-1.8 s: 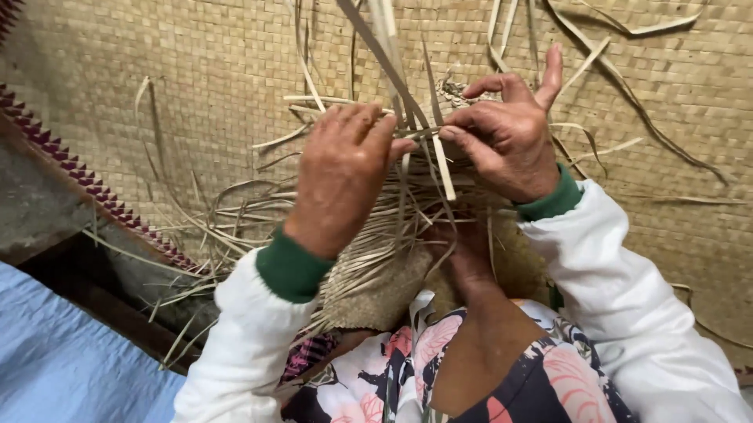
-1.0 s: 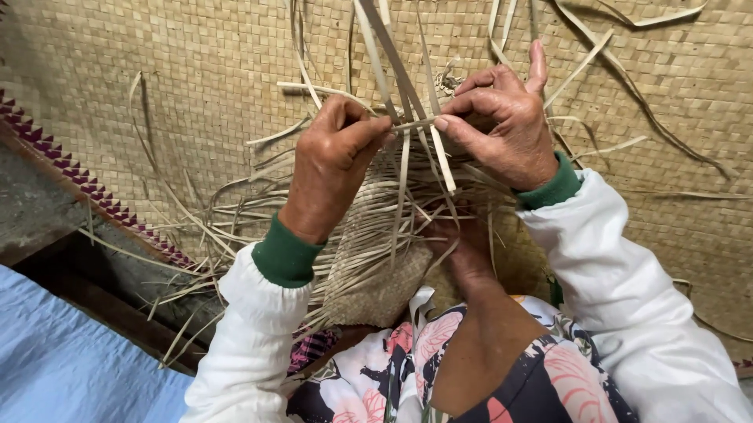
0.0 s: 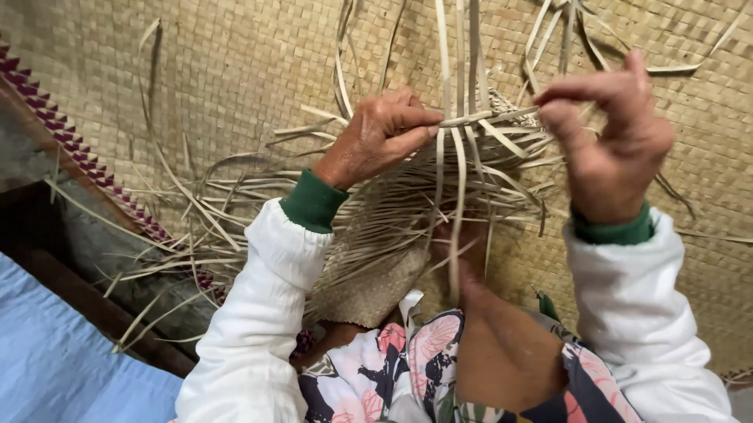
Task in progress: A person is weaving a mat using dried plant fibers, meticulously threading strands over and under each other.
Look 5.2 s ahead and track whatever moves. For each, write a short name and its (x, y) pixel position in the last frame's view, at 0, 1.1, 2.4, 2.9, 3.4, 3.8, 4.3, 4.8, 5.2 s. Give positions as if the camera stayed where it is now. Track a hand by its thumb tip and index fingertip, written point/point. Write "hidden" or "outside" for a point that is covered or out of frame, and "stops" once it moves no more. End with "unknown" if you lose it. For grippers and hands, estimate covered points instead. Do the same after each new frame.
partly woven fiber mat: (406, 221) (405, 214) (425, 213) (419, 212) (416, 210) (415, 208) (419, 216) (417, 210) (425, 218)
left hand: (434, 131)/(444, 122) (448, 124)/(444, 123) (467, 131)/(463, 119) (467, 129)/(463, 126) (462, 125)/(463, 121) (455, 123)/(460, 115) (472, 130)/(468, 120) (475, 123)/(480, 120) (480, 132)/(484, 117)
right hand: (527, 109)/(541, 100) (491, 89)/(508, 101) (479, 117)/(476, 106) (475, 122)/(490, 110) (478, 117)/(488, 108) (476, 108)/(484, 100) (477, 89)/(482, 93) (480, 109)/(493, 98) (491, 80)/(491, 92)

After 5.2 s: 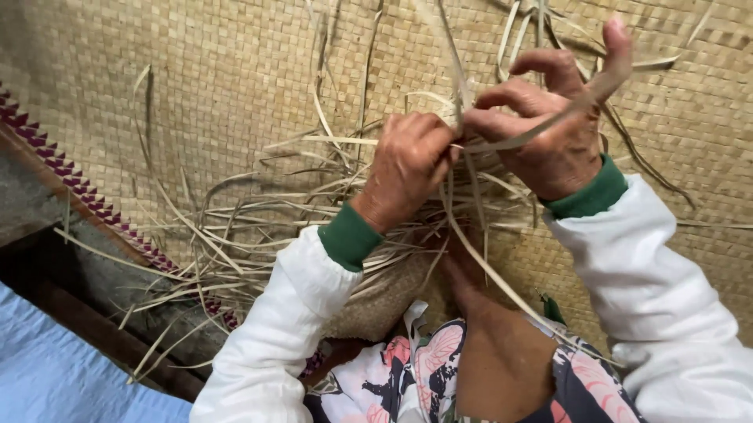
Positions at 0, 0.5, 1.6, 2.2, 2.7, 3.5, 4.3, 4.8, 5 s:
partly woven fiber mat: (409, 235) (412, 226) (417, 227) (416, 227) (412, 224) (421, 215) (415, 217) stops
left hand: (455, 148)/(457, 133) (464, 132)/(464, 131) (482, 119)/(478, 113) (482, 81)/(479, 78) unknown
right hand: (459, 98)/(461, 109) (474, 127)/(483, 133) (499, 109)/(473, 126) (470, 148)/(470, 137) (473, 147)/(474, 138) (493, 150)/(489, 140) (479, 147)/(480, 133) (478, 140)/(481, 130) (481, 141)/(482, 133)

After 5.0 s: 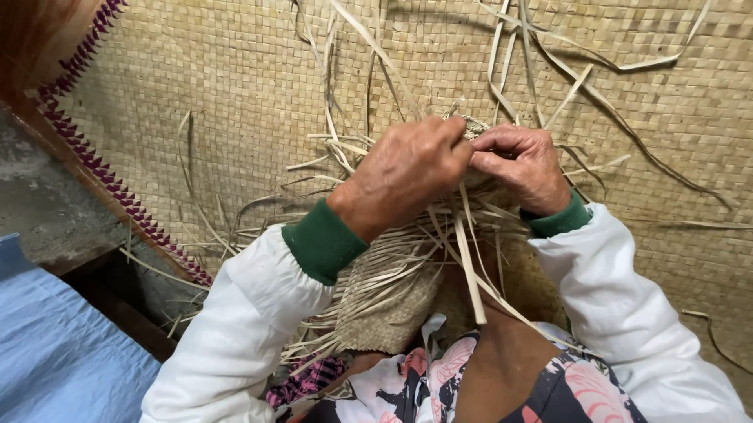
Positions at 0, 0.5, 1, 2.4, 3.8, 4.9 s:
partly woven fiber mat: (406, 240) (405, 238) (404, 240) (402, 238) (387, 239) (393, 241)
left hand: (450, 146)/(451, 146) (452, 126)/(447, 137) (443, 167)/(442, 162) (443, 154)/(426, 174) (409, 148)/(405, 146) (416, 157)/(414, 160)
right hand: (466, 159)/(467, 152) (467, 160)/(470, 150) (470, 165)/(471, 161) (466, 145)/(464, 139) (449, 152)/(447, 143) (445, 139)/(455, 132)

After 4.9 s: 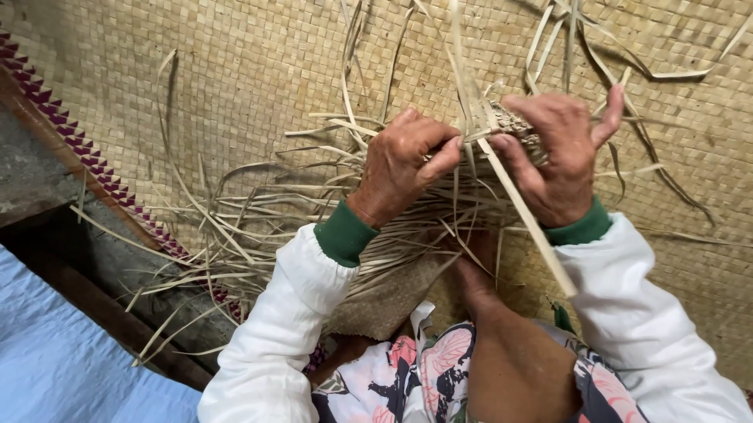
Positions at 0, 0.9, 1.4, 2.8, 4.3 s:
partly woven fiber mat: (414, 229) (416, 237) (418, 232) (426, 235) (373, 265)
left hand: (459, 144)/(453, 146) (468, 155)/(468, 143) (473, 147)/(475, 140) (492, 144)/(493, 137) (128, 149)/(122, 143)
right hand: (488, 129)/(497, 123) (470, 132)/(468, 121) (487, 127)/(497, 136) (527, 54)/(524, 70) outside

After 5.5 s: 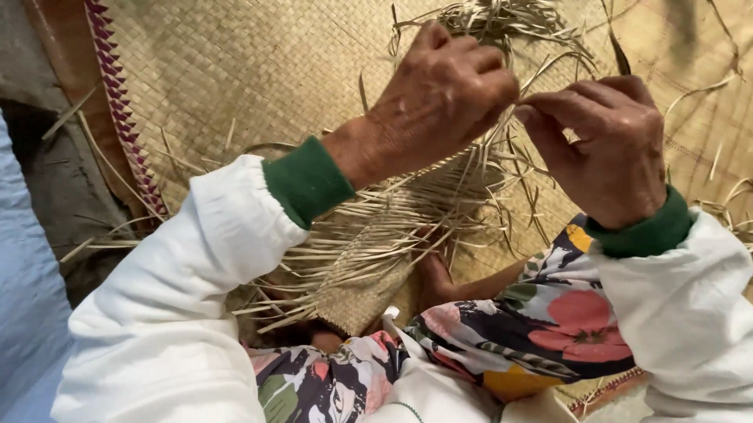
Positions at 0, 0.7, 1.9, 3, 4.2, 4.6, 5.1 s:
partly woven fiber mat: (394, 241) (394, 241) (394, 241) (484, 229) (511, 203) (511, 203) (510, 216)
single dried fiber strand: (514, 108) (500, 24) (574, 185) (551, 125) (594, 157) (588, 173) (557, 155)
left hand: (512, 95)/(491, 97) outside (559, 195)/(562, 193) (529, 174)/(517, 177) (557, 207)/(558, 194) (529, 186)/(526, 177) (518, 184)/(525, 174)
right hand: (521, 111)/(529, 110) (692, 84)/(701, 95) (590, 183)/(589, 168) (536, 151)/(543, 147) (601, 170)/(587, 170) (563, 187)/(562, 183) (538, 176)/(542, 180)

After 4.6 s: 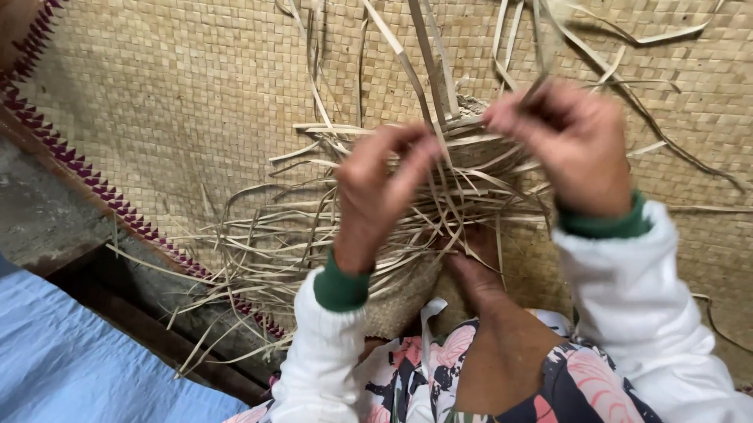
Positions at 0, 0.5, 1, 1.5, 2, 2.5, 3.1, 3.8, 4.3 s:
single dried fiber strand: (541, 65) (489, 42) (497, 25) (462, 35) (470, 36) (464, 39) (459, 43) (457, 46) hidden
left hand: (437, 147)/(425, 134) (437, 133)/(440, 115) (437, 136)/(439, 130) (438, 138)/(437, 132) (438, 143)/(435, 133) (437, 144)/(434, 130) (437, 143)/(435, 129) (441, 145)/(439, 131) (437, 141)/(438, 135)
right hand: (498, 118)/(496, 110) (469, 101)/(480, 103) (483, 42)/(481, 42) (452, 87)/(454, 77) (454, 82)/(457, 70) (456, 92)/(457, 80) (452, 102)/(454, 97) (454, 126)/(441, 110) (475, 76)/(452, 82)

